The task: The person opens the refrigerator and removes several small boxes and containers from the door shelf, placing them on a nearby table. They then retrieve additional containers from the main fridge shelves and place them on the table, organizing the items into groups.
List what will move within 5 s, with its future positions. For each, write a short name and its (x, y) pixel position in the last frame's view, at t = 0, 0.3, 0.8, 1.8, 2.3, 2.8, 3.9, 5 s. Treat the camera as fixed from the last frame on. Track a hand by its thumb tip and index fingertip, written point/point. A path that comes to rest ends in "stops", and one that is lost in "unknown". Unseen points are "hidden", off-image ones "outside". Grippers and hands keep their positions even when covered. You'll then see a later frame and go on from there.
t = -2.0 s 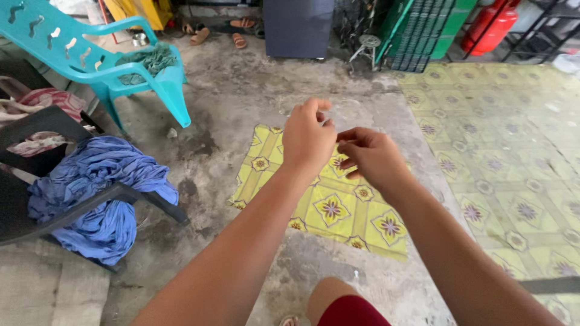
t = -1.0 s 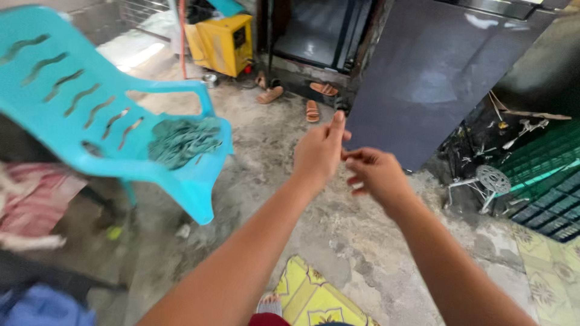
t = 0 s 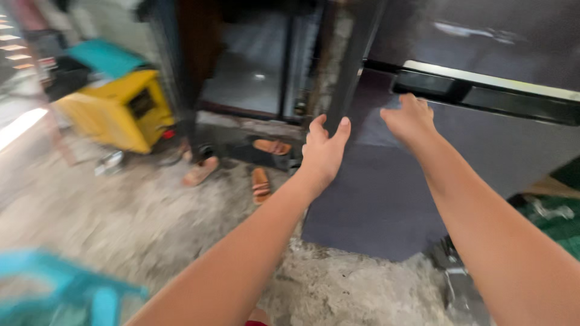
dark gray lower refrigerator door: (408, 172) (412, 180) (450, 181) (539, 297) outside outside stops
clear door bin of medicines: hidden hidden hidden (434, 244) (434, 244) (434, 244) (434, 252) (441, 253)
left hand: (350, 119)/(320, 114) (371, 93)/(345, 71) (386, 128)/(380, 102) (425, 315)/(444, 301) (430, 253)/(435, 247) (425, 224)/(418, 221) (426, 241)/(426, 249) (446, 219)/(436, 235)
right hand: (384, 112)/(404, 96) (387, 107)/(400, 87) (408, 152)/(428, 130) outside outside (447, 283)/(439, 290) (448, 283)/(443, 278) (456, 284)/(449, 277)

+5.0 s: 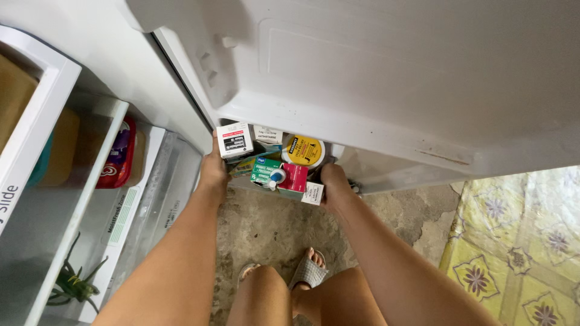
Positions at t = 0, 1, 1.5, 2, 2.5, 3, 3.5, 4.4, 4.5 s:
dark gray lower refrigerator door: (381, 86) (381, 86) (381, 86) (381, 86) (381, 86) (381, 86) (381, 86) (439, 38) (476, 61)
clear door bin of medicines: (274, 165) (271, 167) (272, 165) (271, 169) (272, 164) (272, 183) (294, 212) outside outside
white and black medicine box: (235, 140) (235, 141) (234, 140) (232, 141) (233, 139) (234, 154) (249, 192) outside outside
yellow, teal and orange sachet: (245, 164) (239, 165) (239, 163) (237, 164) (238, 162) hidden hidden outside outside
left hand: (214, 131)/(234, 146) (201, 122)/(235, 139) (202, 117)/(235, 136) (206, 121)/(235, 139) (207, 123)/(234, 143) (212, 128)/(238, 151) (217, 163)/(248, 175) outside outside
right hand: (322, 166)/(309, 168) (319, 169)/(307, 166) (322, 171)/(311, 167) (319, 171)/(306, 167) (322, 171)/(312, 169) (319, 200)/(322, 187) (347, 215)/(347, 199) outside outside

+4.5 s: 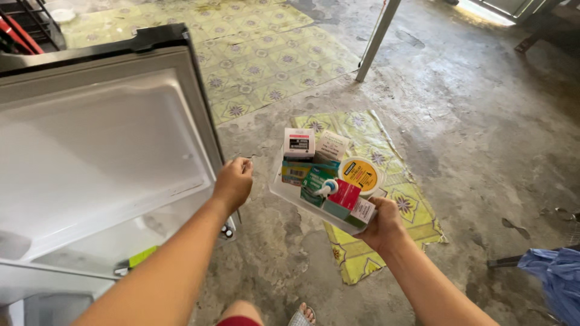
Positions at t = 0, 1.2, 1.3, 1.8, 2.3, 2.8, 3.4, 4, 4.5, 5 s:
dark gray lower refrigerator door: (104, 163) (316, 177) (316, 177) hidden hidden hidden hidden hidden hidden hidden
clear door bin of medicines: (326, 186) (394, 120) (414, 118) (506, 93) (579, 61) outside outside outside outside outside
white and black medicine box: (299, 144) (383, 78) (403, 78) (506, 52) outside outside outside outside outside outside
yellow, teal and orange sachet: (297, 172) (377, 104) (397, 103) (494, 76) (566, 44) outside outside outside outside outside
left hand: (252, 161)/(248, 162) (305, 148)/(290, 147) (350, 125)/(334, 132) (500, 52)/(496, 71) (568, 25)/(564, 41) outside outside outside outside outside
right hand: (369, 200)/(353, 195) (441, 122)/(430, 123) (462, 120)/(449, 120) (556, 94)/(539, 94) outside outside outside outside outside outside

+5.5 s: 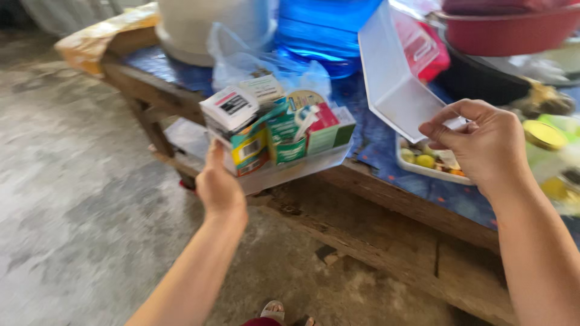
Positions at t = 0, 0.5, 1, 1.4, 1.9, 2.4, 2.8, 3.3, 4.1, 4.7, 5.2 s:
clear door bin of medicines: (283, 140) (337, 122) (360, 120) (360, 120) (360, 120) (360, 120) (360, 120) (360, 120) (360, 120) (360, 120) (367, 120)
empty clear plastic bin: (403, 77) (466, 82) (532, 45) outside outside outside outside outside stops
white and black medicine box: (230, 110) (311, 104) (340, 96) (340, 96) (340, 96) (340, 96) (340, 96) (340, 96) (347, 91) (352, 86) (349, 70)
yellow, teal and orange sachet: (250, 149) (327, 128) (351, 122) (351, 122) (351, 122) (351, 122) (351, 122) (351, 122) hidden hidden (375, 75)
left hand: (211, 140)/(226, 138) (302, 123)/(295, 156) (466, 107)/(466, 127) outside outside outside outside outside (386, 61)/(385, 54) (368, 103)/(340, 46) (373, 83)/(347, 32)
right hand: (423, 129)/(428, 126) (476, 147)/(483, 145) (522, 133)/(541, 121) outside outside outside outside outside (421, 72)/(420, 75) (377, 110)/(410, 83) (382, 111)/(408, 88)

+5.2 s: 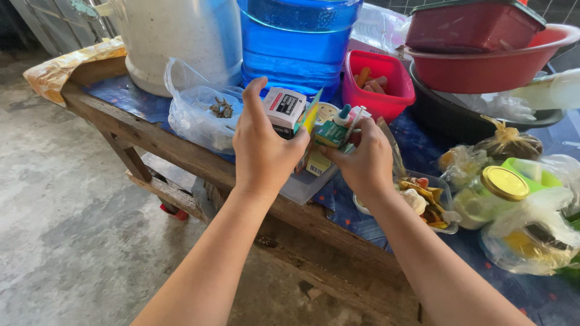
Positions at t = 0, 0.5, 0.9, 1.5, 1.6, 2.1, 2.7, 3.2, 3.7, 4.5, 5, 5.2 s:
clear door bin of medicines: (315, 158) (308, 163) (331, 172) (325, 162) (325, 162) (337, 165) (343, 172) stops
white and black medicine box: (284, 110) (200, 66) (264, 65) (279, 75) (281, 73) (280, 84) (214, 68) (224, 72) (228, 81) (218, 82) stops
yellow, teal and orange sachet: (310, 116) (241, 84) (294, 81) (304, 90) (307, 88) (298, 96) (243, 77) (243, 99) (251, 125) (241, 136) (259, 121) (254, 110)
plastic bag with food scraps: (208, 116) (208, 116) (208, 116) (208, 116) (208, 116) (208, 116) (135, 124) (118, 115) (114, 110) (173, 97) (159, 93) (144, 96)
left hand: (301, 126)/(262, 76) (226, 84)/(171, 43) (282, 82)/(243, 45) (294, 87)/(263, 62) (296, 85)/(263, 60) (293, 94)/(266, 65) (230, 79)/(199, 50) (237, 82)/(204, 49) (219, 65)/(202, 56) (174, 107)/(162, 86) (162, 110)/(144, 75) (163, 113)/(137, 67)
right hand: (325, 151)/(351, 129) (315, 175)/(342, 154) (359, 180)/(374, 136) (351, 161)/(369, 120) (317, 150)/(313, 129) (274, 151)/(268, 142) (256, 144)/(252, 140) (229, 143)/(229, 135) (176, 159)/(178, 135) (239, 146)/(258, 116) (261, 95)/(273, 90) (260, 77)/(262, 85)

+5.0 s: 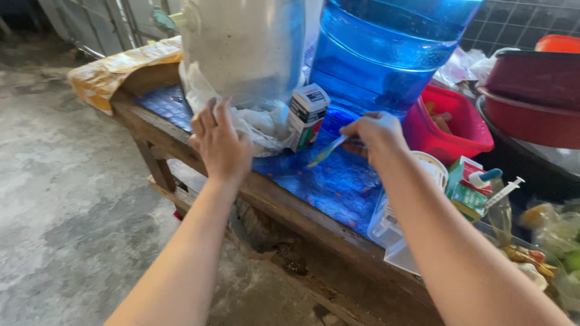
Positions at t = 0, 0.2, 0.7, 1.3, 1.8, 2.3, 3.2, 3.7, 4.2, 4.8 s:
yellow, teal and orange sachet: (328, 151) (321, 138) (324, 129) (324, 129) hidden hidden hidden hidden hidden hidden
pink-framed mirror: hidden hidden hidden hidden hidden (377, 180) (377, 180) (380, 173) (368, 177) (349, 214)
left hand: (239, 137)/(227, 98) (245, 142)/(229, 93) (252, 200)/(237, 153) outside outside (348, 294)/(338, 273) (356, 265)/(346, 248) (360, 267)/(348, 251) (360, 270)/(349, 254) (344, 278)/(335, 255)
right hand: (343, 128)/(352, 121) (342, 108)/(339, 115) (317, 166)/(322, 152) outside (349, 325)/(350, 302) (384, 264)/(385, 248) (373, 198)/(376, 188) (369, 181)/(373, 174) (352, 184)/(356, 179) (337, 220)/(341, 210)

